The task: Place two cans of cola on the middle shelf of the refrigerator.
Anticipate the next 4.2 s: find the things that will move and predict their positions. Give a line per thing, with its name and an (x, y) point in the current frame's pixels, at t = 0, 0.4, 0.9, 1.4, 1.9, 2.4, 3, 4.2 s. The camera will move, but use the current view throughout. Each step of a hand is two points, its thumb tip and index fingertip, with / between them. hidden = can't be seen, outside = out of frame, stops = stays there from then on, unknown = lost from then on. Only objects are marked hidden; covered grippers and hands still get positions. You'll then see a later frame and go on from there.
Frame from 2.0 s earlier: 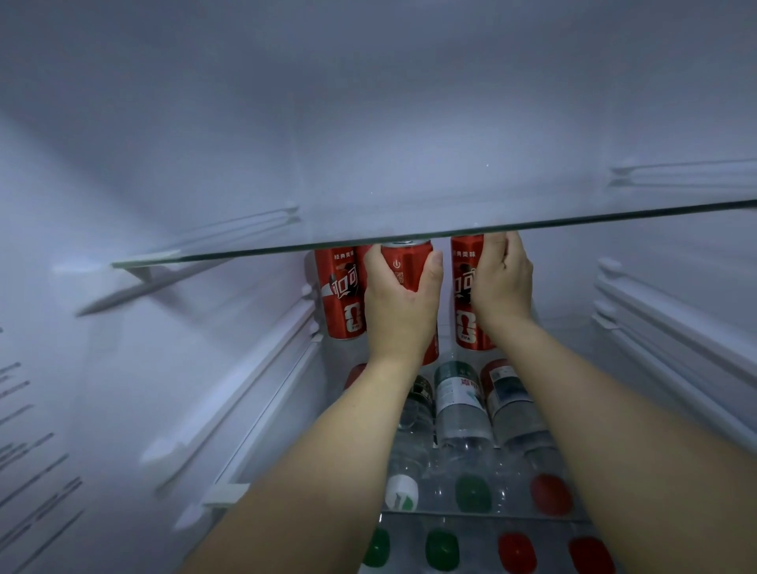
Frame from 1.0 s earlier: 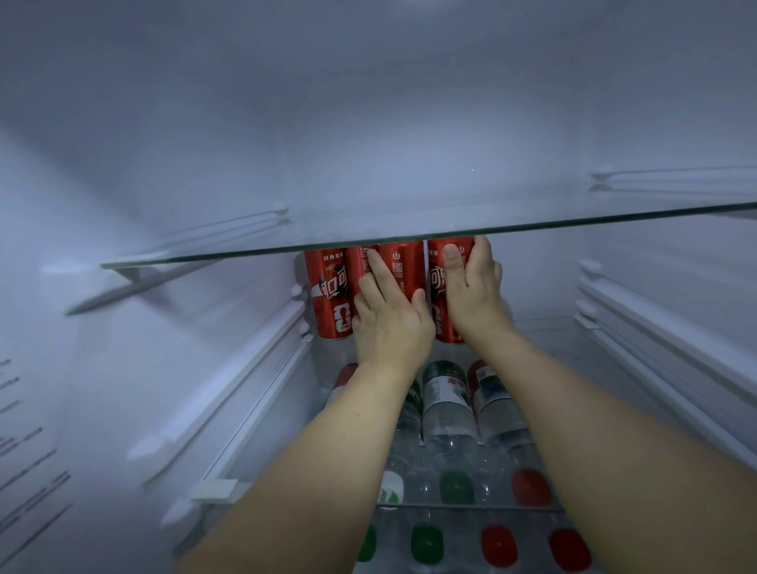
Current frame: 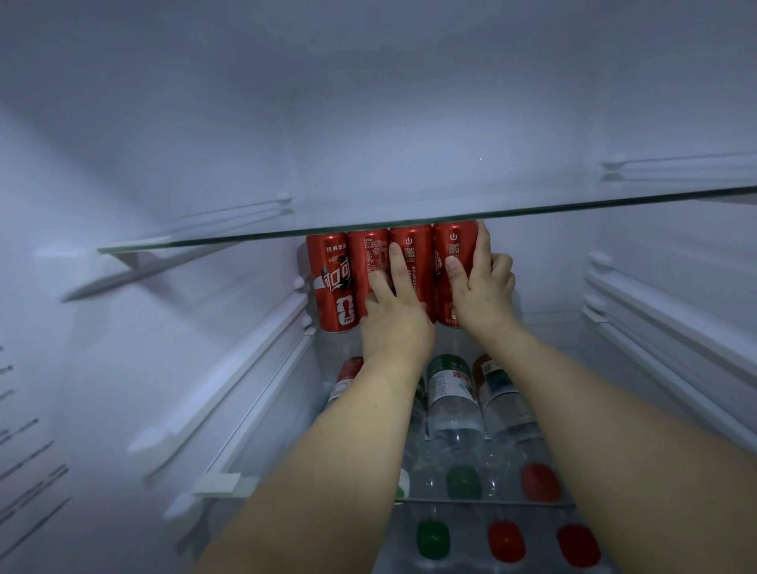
left hand: (423, 303)/(387, 244) (415, 300)/(386, 243) (421, 311)/(397, 275) (406, 393)/(372, 310) (305, 559)/(281, 428) outside/(223, 496) unknown
right hand: (450, 254)/(482, 220) (468, 267)/(480, 259) (471, 327)/(494, 306) (468, 457)/(484, 368) outside/(433, 447) outside/(382, 529) unknown

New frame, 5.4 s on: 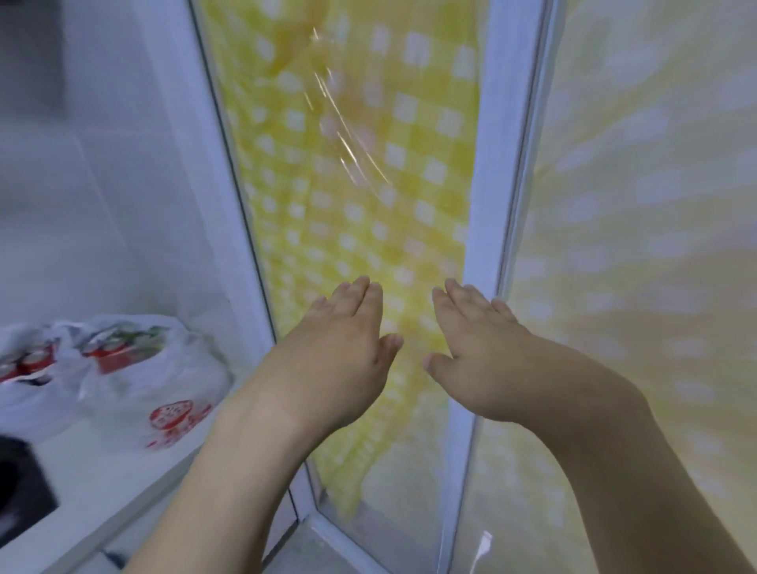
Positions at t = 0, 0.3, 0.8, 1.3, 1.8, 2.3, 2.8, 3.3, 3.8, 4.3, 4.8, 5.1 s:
tall red cola can: hidden (9, 375) (9, 375) (9, 375) (9, 375) (9, 375) (9, 375) (9, 375) (7, 369) (14, 378) outside outside
tall red cola can: (37, 361) (37, 361) (37, 361) (37, 361) (37, 361) (37, 361) (37, 361) (37, 361) (41, 363) (43, 362) (2, 313) outside
left hand: (398, 324)/(377, 269) (236, 333)/(218, 278) (13, 370)/outside outside outside outside outside (2, 360)/outside (17, 373)/outside (25, 374)/outside outside outside
right hand: (419, 343)/(432, 278) (271, 347)/(283, 280) (70, 381)/(84, 317) (4, 338)/(5, 293) (28, 319)/(25, 287) outside (9, 324)/(15, 305) (16, 351)/(33, 339) (28, 372)/(55, 355) (33, 371)/(51, 360) outside/(6, 312) outside

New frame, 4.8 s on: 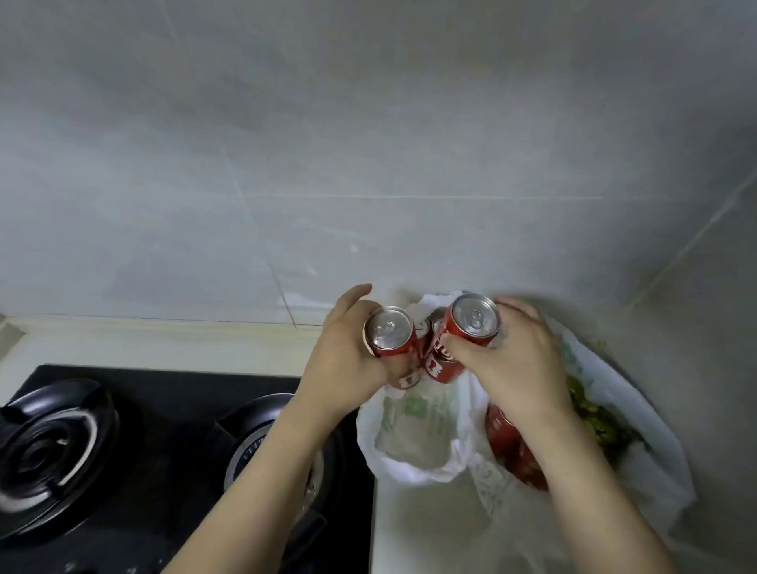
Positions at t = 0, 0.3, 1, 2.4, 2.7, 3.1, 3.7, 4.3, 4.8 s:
tall red cola can: (394, 346) (334, 348) hidden hidden hidden hidden hidden hidden hidden
tall red cola can: (461, 337) (512, 355) hidden hidden hidden hidden hidden hidden hidden
left hand: (415, 364)/(392, 325) (368, 335)/(323, 278) unknown
right hand: (446, 336)/(462, 321) (496, 295)/(521, 270) unknown

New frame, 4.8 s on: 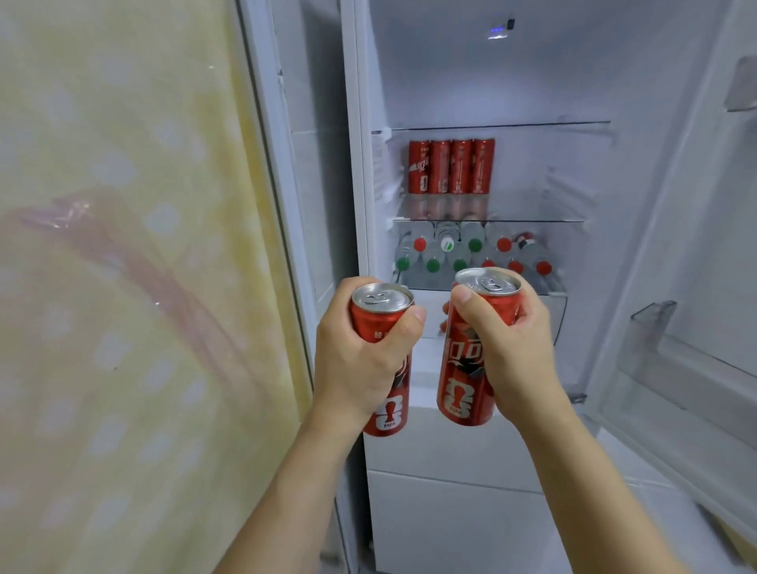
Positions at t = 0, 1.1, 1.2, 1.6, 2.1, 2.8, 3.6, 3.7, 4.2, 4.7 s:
tall red cola can: (383, 357) (445, 196) (452, 187) (468, 180) (479, 176) (489, 171) (498, 166) (498, 166) (501, 165) (505, 165)
tall red cola can: (478, 346) (503, 189) (509, 185) (516, 175) (515, 174) (528, 171) stops
left hand: (421, 307)/(393, 293) (464, 166)/(451, 165) (471, 156)/(457, 154) (483, 146)/(468, 145) (496, 145)/(477, 145) (508, 144)/(486, 143) (512, 154)/(485, 143) (513, 156)/(484, 143) (509, 169)/(484, 150) (498, 186)/(501, 162)
right hand: (453, 293)/(463, 278) (500, 154)/(511, 155) (505, 148)/(516, 152) (510, 143)/(523, 144) (505, 145)/(519, 147) (521, 143)/(535, 145) (526, 148)/(538, 148) (525, 149)/(537, 148) (525, 149)/(534, 146) (527, 152)/(539, 141)

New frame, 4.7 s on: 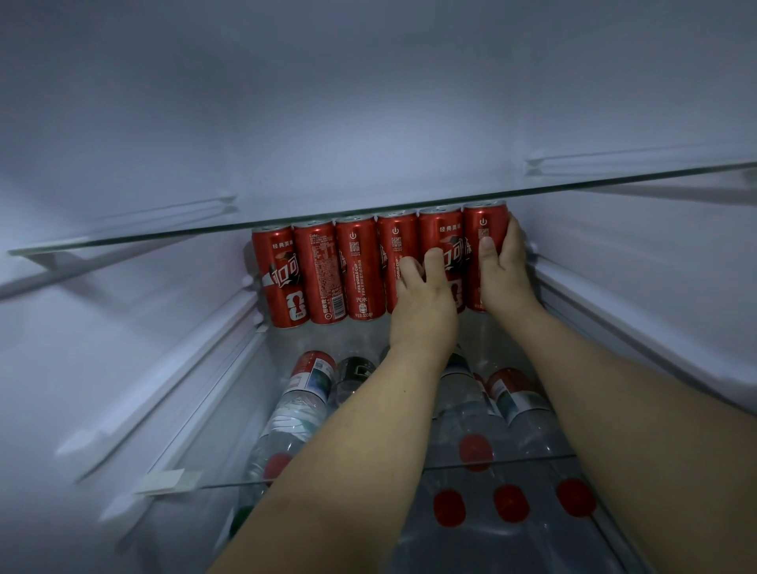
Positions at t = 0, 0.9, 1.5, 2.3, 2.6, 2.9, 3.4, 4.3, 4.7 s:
tall red cola can: (444, 259) (442, 255) (441, 254) (429, 266) (429, 266) (429, 266) (429, 266) hidden hidden
left hand: (438, 298)/(435, 253) (450, 297)/(443, 258) (449, 293)/(437, 267) (363, 339)/(338, 290) (279, 490)/(252, 385) outside/(220, 454) outside unknown
right hand: (482, 231)/(500, 207) (480, 250)/(503, 210) (482, 248)/(509, 219) (420, 360)/(449, 309) (362, 501)/(395, 388) outside/(351, 461) outside/(203, 547) unknown

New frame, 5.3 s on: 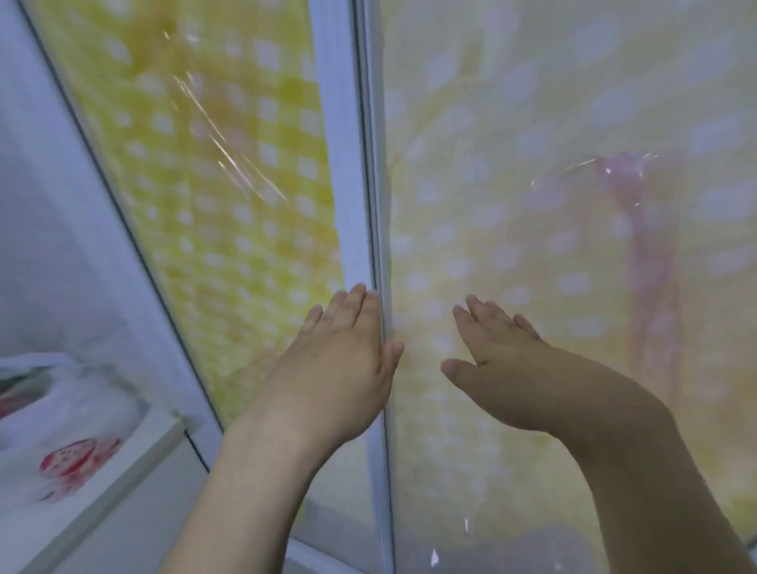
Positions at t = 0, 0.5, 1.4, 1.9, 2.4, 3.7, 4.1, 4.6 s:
left hand: (395, 330)/(372, 276) (77, 371)/(51, 318) outside outside outside outside outside outside
right hand: (443, 350)/(452, 296) (156, 373)/(179, 314) outside outside outside outside outside outside

